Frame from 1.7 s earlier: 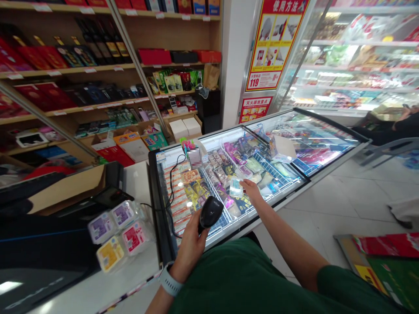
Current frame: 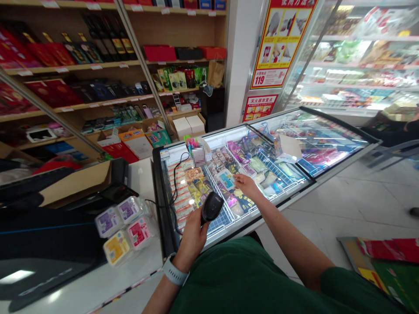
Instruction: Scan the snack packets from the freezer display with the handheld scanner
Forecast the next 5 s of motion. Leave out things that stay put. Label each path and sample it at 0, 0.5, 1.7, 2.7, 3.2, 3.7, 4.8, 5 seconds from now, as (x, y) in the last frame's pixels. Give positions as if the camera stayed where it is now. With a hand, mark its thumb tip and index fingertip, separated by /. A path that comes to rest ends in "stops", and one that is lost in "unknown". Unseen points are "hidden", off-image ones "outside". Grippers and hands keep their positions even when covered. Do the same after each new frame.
black handheld barcode scanner: (211, 208) (213, 208) (208, 210) (175, 228) (189, 219) (209, 207) stops
clear packet with blue label: (227, 180) (227, 180) (211, 183) (119, 239) stops
left hand: (207, 221)/(208, 205) (208, 221)/(209, 205) (205, 223)/(204, 206) (175, 247)/(172, 229) (187, 236)/(185, 219) (207, 219)/(204, 204) (208, 214)/(205, 201) (208, 216)/(205, 202)
right hand: (234, 183)/(232, 178) (234, 184)/(232, 179) (216, 188)/(217, 185) (124, 246)/(126, 243) (147, 220)/(148, 219) (221, 189)/(219, 184) (248, 178)/(253, 169) (247, 181)/(250, 172)

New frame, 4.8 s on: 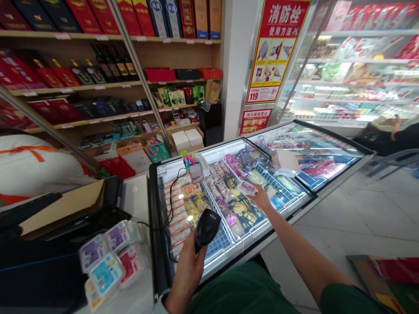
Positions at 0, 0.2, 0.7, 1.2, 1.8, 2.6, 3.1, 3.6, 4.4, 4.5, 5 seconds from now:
black handheld barcode scanner: (208, 228) (207, 231) (205, 234) (206, 236) (208, 235) (206, 237) (203, 237) (200, 236) stops
clear packet with purple label: (247, 188) (245, 195) (239, 196) (246, 199) (235, 199) (224, 201) (212, 202) (203, 204) (212, 199) stops
left hand: (205, 244)/(202, 226) (205, 246)/(202, 228) (205, 251)/(201, 232) (206, 253)/(202, 234) (205, 253)/(203, 233) (203, 254)/(202, 233) (200, 256)/(200, 234) (198, 256)/(196, 234) stops
right hand: (248, 196)/(252, 186) (246, 200)/(250, 190) (250, 196)/(244, 195) (254, 191)/(243, 192) (241, 196)/(233, 196) (234, 195)/(227, 196) (221, 197)/(216, 198) (211, 201)/(207, 202) (220, 195)/(214, 196) stops

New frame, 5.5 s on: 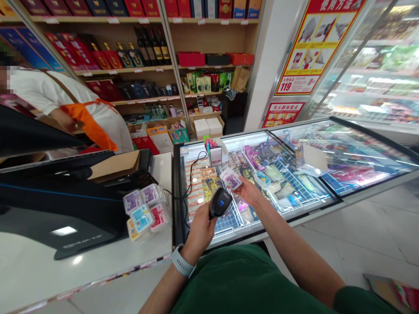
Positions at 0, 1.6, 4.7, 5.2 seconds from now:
black handheld barcode scanner: (220, 202) (204, 210) (231, 198) (231, 199)
clear packet with purple label: (230, 179) (188, 193) (154, 216) (154, 216)
left hand: (215, 216)/(216, 201) (202, 224)/(199, 208) (223, 210)/(223, 202) unknown
right hand: (239, 177)/(233, 178) (190, 192)/(189, 194) unknown

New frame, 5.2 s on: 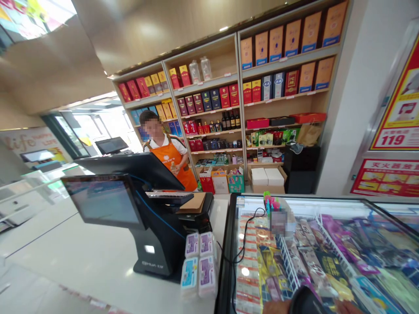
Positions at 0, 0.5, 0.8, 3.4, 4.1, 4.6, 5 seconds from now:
black handheld barcode scanner: (311, 312) outside outside hidden hidden outside (308, 313)
clear packet with blue label: (373, 294) (373, 294) (373, 294) hidden hidden (330, 270) (327, 268)

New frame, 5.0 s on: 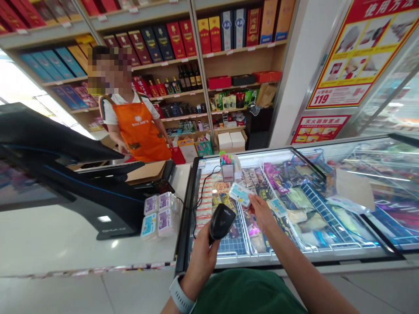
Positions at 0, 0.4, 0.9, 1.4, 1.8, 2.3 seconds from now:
clear packet with blue label: (240, 194) (243, 195) (245, 199) (241, 204) (242, 205) (232, 202)
left hand: (218, 237)/(216, 220) (213, 236)/(212, 218) (217, 240)/(220, 223) (217, 241)/(221, 223) (218, 240)/(222, 223) (213, 244)/(215, 224)
right hand: (248, 195)/(244, 199) (249, 192)/(248, 191) (244, 188)/(241, 185) (239, 193)/(236, 190) (240, 194)/(238, 191) (236, 194)/(235, 195)

